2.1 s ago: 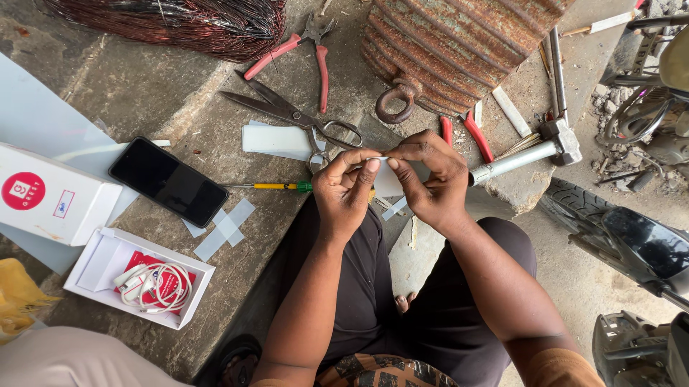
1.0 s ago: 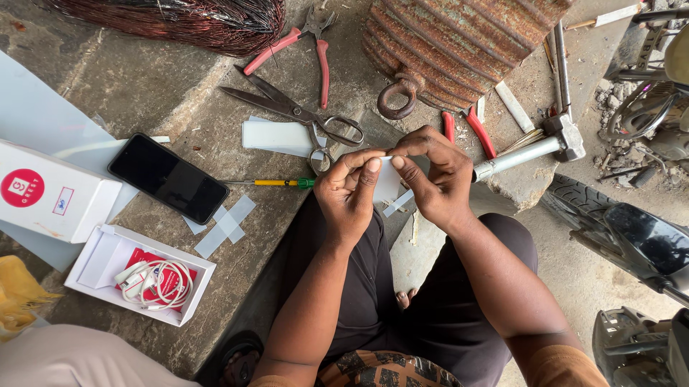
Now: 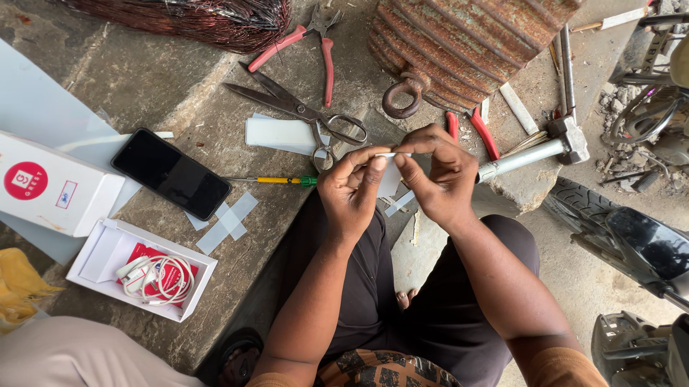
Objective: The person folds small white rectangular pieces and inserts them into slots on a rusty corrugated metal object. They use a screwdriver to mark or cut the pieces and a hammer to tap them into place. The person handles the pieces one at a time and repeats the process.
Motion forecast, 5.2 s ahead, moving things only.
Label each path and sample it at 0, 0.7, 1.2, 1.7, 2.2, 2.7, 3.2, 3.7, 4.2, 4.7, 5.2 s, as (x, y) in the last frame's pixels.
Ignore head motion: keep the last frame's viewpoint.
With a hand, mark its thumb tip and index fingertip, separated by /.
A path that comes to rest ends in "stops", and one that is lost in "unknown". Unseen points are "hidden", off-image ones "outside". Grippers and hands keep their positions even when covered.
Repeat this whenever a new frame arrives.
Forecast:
small white rectangular plastic piece: (390, 177) (385, 176) (313, 191) (226, 196) (256, 192) (261, 173) stops
green and yellow screwdriver: (274, 180) (274, 180) (278, 180) (281, 181) (373, 183) (365, 179) (363, 180) (365, 184) stops
left hand: (381, 160)/(386, 150) (374, 163)/(378, 155) (308, 175)/(310, 164) (253, 189)/(269, 178) (286, 190)/(286, 177) (302, 211)/(295, 189) stops
right hand: (397, 159)/(399, 152) (390, 162)/(391, 157) (336, 180)/(334, 159) (313, 191)/(284, 172) (357, 191)/(327, 174) (346, 188)/(315, 177) (344, 187)/(314, 178) (347, 193)/(316, 180) (347, 192)/(318, 174) (346, 195)/(312, 180) (346, 191)/(316, 172)

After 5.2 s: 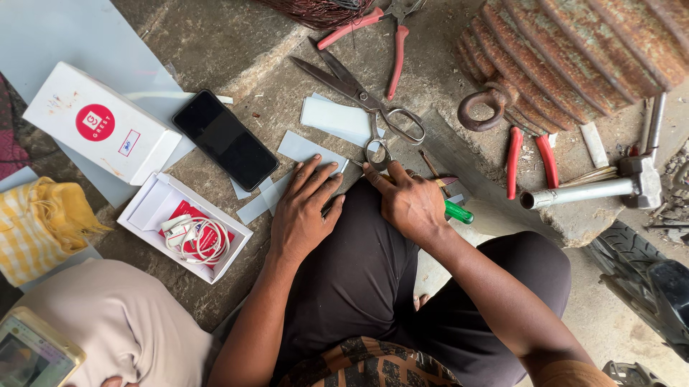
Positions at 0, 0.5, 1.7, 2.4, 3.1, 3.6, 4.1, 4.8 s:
right hand: (389, 191)/(364, 166) (389, 191)/(361, 170) (385, 195)/(359, 181) (387, 192)/(362, 175) (388, 190)/(360, 170) (387, 193)/(358, 168) (386, 192)/(355, 177) (386, 190)/(358, 166)

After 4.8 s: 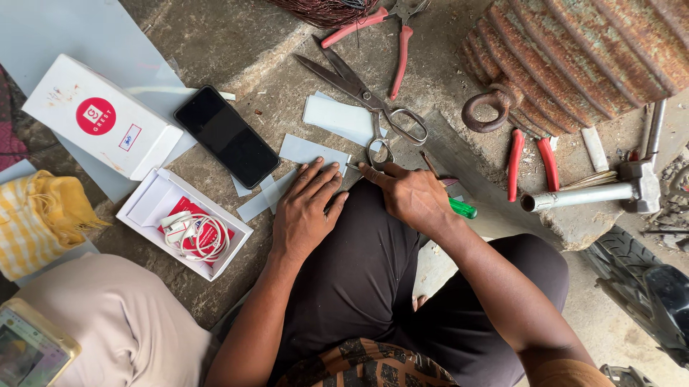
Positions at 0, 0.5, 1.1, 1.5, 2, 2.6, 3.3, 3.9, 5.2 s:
small white rectangular plastic piece: (314, 154) (315, 154) (317, 170) (384, 153) (480, 202) (471, 217) (477, 205) (471, 202) (471, 194)
green and yellow screwdriver: (412, 189) (411, 193) (353, 133) (334, 145) stops
left hand: (345, 194)/(338, 180) (343, 196)/(337, 181) (336, 194)/(340, 187) (386, 212)/(368, 187) (494, 174)/(494, 157) (487, 177)/(489, 164) (489, 178)/(491, 160) (482, 179)/(481, 156) (478, 169)/(479, 157)
right hand: (388, 188)/(360, 164) (383, 186)/(364, 156) (359, 135)/(326, 108) (383, 147)/(385, 112) (508, 175)/(517, 151) (499, 185)/(508, 175) (505, 185)/(512, 175) (504, 173)/(509, 169) (492, 176)/(492, 168)

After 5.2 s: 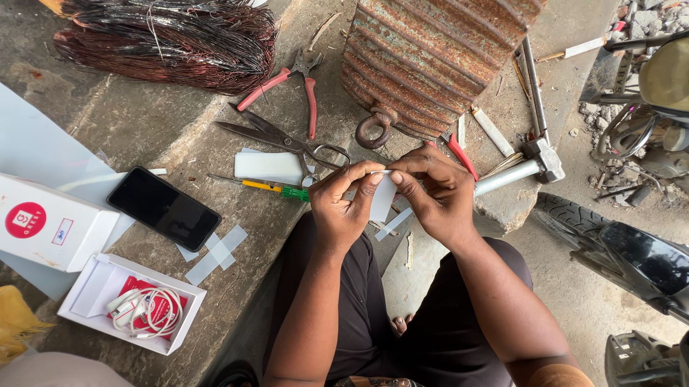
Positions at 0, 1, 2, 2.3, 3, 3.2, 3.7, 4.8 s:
small white rectangular plastic piece: (382, 197) (384, 195) (391, 199) (388, 195) (382, 185) (383, 188) (381, 195) (227, 234)
left hand: (380, 174)/(379, 165) (381, 176)/(379, 168) (386, 180)/(387, 173) (375, 177)/(382, 170) (383, 180)/(383, 173) (377, 179)/(379, 173) (368, 180)/(379, 174) (268, 230)/(272, 224)
right hand: (394, 177)/(392, 170) (395, 177)/(395, 170) (399, 175)/(401, 174) (393, 184)/(394, 174) (391, 184)/(394, 174) (395, 183)/(395, 174) (390, 184)/(394, 178) (278, 208)/(263, 189)

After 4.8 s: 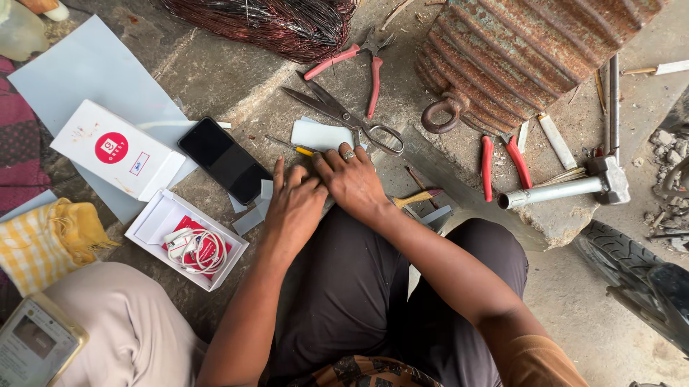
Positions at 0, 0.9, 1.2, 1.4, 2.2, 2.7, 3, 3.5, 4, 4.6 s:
small white rectangular plastic piece: (278, 191) (309, 168) stops
green and yellow screwdriver: (311, 154) (397, 190) (397, 196) (396, 200) (397, 202) (400, 198) (397, 201) stops
left hand: (316, 196)/(320, 192) (338, 217)/(332, 190) stops
right hand: (328, 177)/(318, 156) (391, 200)/(361, 185) (393, 205)/(361, 191) (390, 208)/(360, 192) (392, 212)/(362, 190) (392, 209)/(369, 182) (389, 211)/(363, 186) (388, 214)/(359, 192) (386, 212)/(360, 189) (382, 208)/(361, 186)

